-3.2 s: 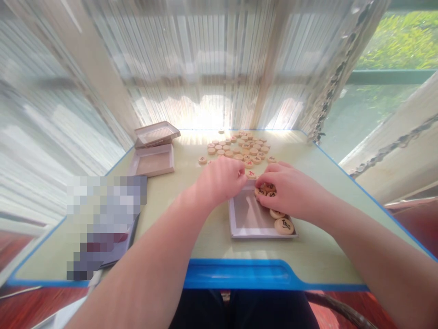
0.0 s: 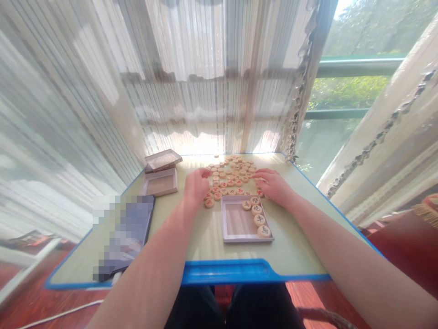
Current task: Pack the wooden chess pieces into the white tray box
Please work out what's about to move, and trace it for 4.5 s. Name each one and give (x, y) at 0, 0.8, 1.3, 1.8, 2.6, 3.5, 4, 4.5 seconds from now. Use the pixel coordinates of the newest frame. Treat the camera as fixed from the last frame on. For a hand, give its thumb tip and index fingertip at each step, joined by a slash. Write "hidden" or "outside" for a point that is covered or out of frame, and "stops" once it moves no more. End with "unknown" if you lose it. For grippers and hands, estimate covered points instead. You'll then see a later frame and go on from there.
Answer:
left hand: (205, 182)/(213, 173) (207, 185)/(217, 183) (221, 184)/(221, 184) (205, 175)/(207, 168) (206, 164)/(212, 172) (200, 175)/(202, 173) (213, 178)/(216, 179) (215, 176)/(216, 178)
right hand: (257, 180)/(249, 178) (246, 188)/(235, 192) (246, 185)/(237, 187) (262, 177)/(256, 169) (243, 165)/(237, 162) (236, 162)/(232, 159) (241, 156)/(239, 151) (238, 167)/(235, 166)

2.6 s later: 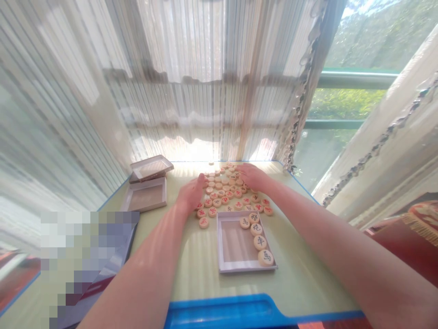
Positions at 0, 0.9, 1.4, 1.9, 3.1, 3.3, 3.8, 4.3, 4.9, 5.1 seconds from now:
left hand: (201, 174)/(208, 182) (193, 186)/(196, 183) (208, 190)/(212, 190) (211, 187)/(211, 189) (218, 189)/(220, 189) (219, 191)/(217, 194) (211, 187)/(215, 189) (211, 187)/(213, 186) (200, 191)/(202, 187) (202, 193)/(201, 192)
right hand: (240, 175)/(234, 171) (234, 173)/(229, 169) (238, 166)/(236, 160) (235, 177)/(232, 176) (225, 182)/(222, 180) (222, 185)/(221, 184) (224, 184)/(224, 185) (227, 186)/(220, 185) (221, 186)/(220, 186) (220, 185)/(221, 189)

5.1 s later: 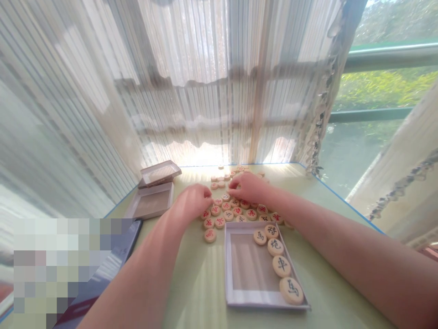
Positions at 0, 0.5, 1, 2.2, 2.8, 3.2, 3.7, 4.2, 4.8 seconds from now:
round wooden chess piece with black character: (237, 186) hidden hidden hidden (236, 194) (234, 193) (246, 205) (249, 230) (229, 207)
left hand: (211, 200)/(210, 199) (204, 201)/(216, 197) (209, 199)/(214, 200) (249, 205)/(251, 196) (238, 197)/(236, 194) (236, 200)/(237, 191) (246, 211)/(245, 202) (248, 237)/(248, 231) (240, 210)/(236, 206)
right hand: (230, 192)/(232, 196) (234, 186)/(231, 188) (236, 181)/(234, 187) (251, 190)/(253, 196) (255, 195)/(251, 197) (250, 182)/(248, 181) (259, 190)/(256, 185) (267, 198)/(261, 188) (258, 236)/(259, 237)

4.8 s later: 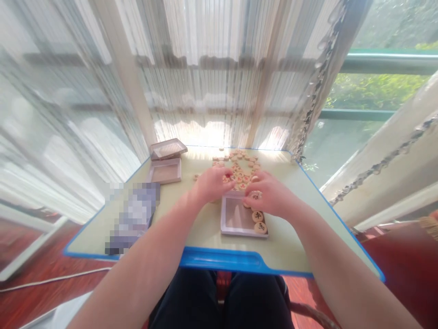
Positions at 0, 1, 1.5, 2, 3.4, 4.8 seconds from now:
round wooden chess piece with black character: (227, 179) (236, 187) (236, 188) (236, 189) (247, 198) (247, 198)
left hand: (235, 181)/(231, 179) (243, 189)/(238, 188) (243, 189)/(237, 188) (242, 193)/(241, 189) (247, 201)/(246, 197) (246, 200)/(246, 196)
right hand: (245, 199)/(246, 199) (247, 201)/(246, 204) (247, 200)/(245, 202) (254, 189)/(250, 189) (259, 197)/(251, 196) (258, 198)/(251, 198)

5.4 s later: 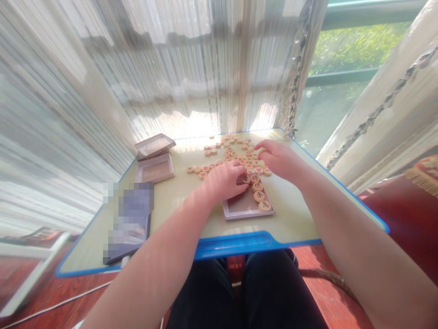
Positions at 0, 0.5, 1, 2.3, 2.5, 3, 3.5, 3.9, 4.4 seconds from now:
round wooden chess piece with black character: hidden hidden hidden (231, 178) (235, 189) (242, 192) (246, 190) stops
left hand: (246, 184)/(245, 178) (248, 183)/(245, 168) (244, 167)/(241, 157) (240, 182)/(237, 179) (236, 192)/(231, 193) (240, 194)/(237, 198) (243, 191)/(238, 197) (242, 191)/(239, 196) (242, 190)/(243, 194)
right hand: (264, 153)/(254, 150) (256, 150)/(253, 143) (246, 158)/(243, 149) (253, 142)/(252, 157) (247, 153)/(251, 165) (252, 171)/(258, 173) stops

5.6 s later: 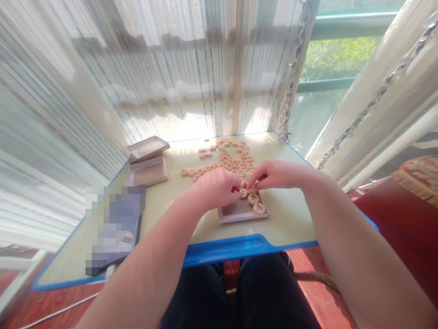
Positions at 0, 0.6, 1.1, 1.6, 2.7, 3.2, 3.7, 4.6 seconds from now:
left hand: (236, 193)/(235, 197) (228, 177)/(225, 184) (207, 165)/(214, 159) unknown
right hand: (257, 188)/(248, 190) (256, 199)/(250, 200) (255, 163)/(249, 162) (253, 165)/(249, 167) (256, 163)/(250, 160) (247, 161)/(242, 158) (248, 162)/(242, 158) (254, 154)/(249, 150)

